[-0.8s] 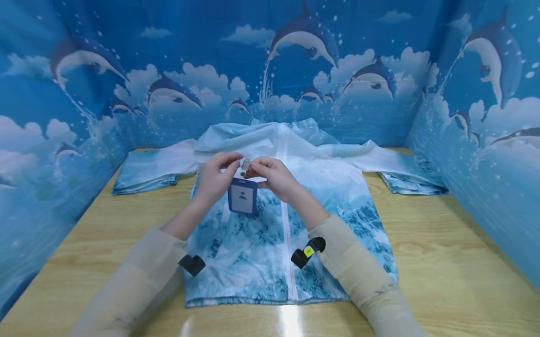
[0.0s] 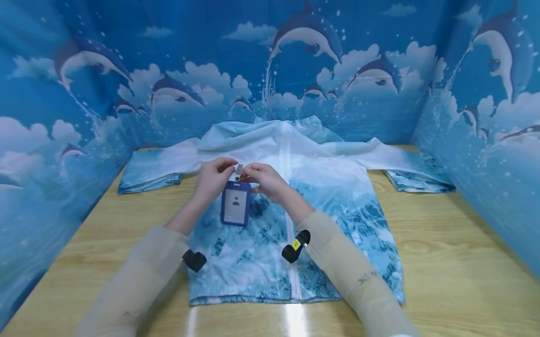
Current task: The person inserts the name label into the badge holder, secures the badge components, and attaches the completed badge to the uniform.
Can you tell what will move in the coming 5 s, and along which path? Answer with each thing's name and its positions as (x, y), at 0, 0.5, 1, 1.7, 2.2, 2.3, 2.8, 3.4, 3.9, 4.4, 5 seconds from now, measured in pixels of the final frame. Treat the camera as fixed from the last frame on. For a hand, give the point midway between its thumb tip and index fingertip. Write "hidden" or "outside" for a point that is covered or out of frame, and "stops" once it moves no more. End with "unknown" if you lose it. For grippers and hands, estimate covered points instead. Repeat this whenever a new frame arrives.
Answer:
right hand: (242, 172) (241, 169) (253, 157) (246, 165) (248, 171) (248, 171) (251, 171) (250, 164) stops

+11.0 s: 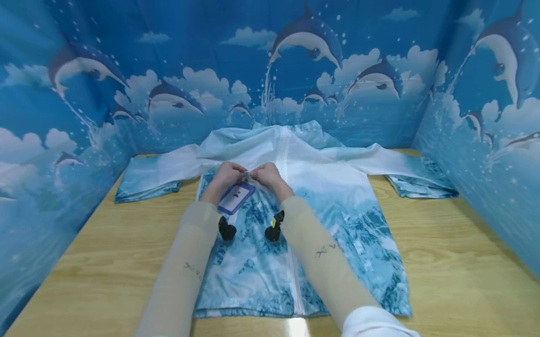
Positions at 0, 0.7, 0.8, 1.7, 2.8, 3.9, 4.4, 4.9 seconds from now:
left hand: (243, 173) (242, 172) (242, 173) (243, 172) (241, 171) (236, 169) (229, 169) (223, 175)
right hand: (250, 174) (253, 175) (252, 175) (249, 172) (252, 175) (257, 169) (272, 159) (305, 161)

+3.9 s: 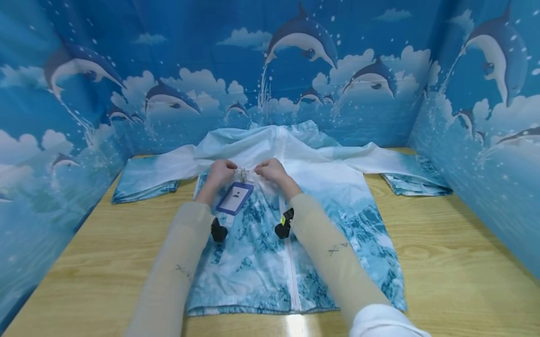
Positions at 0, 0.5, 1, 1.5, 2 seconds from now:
left hand: (233, 169) (226, 169) (220, 175) (218, 179) unknown
right hand: (254, 169) (269, 158) (301, 160) (325, 173) unknown

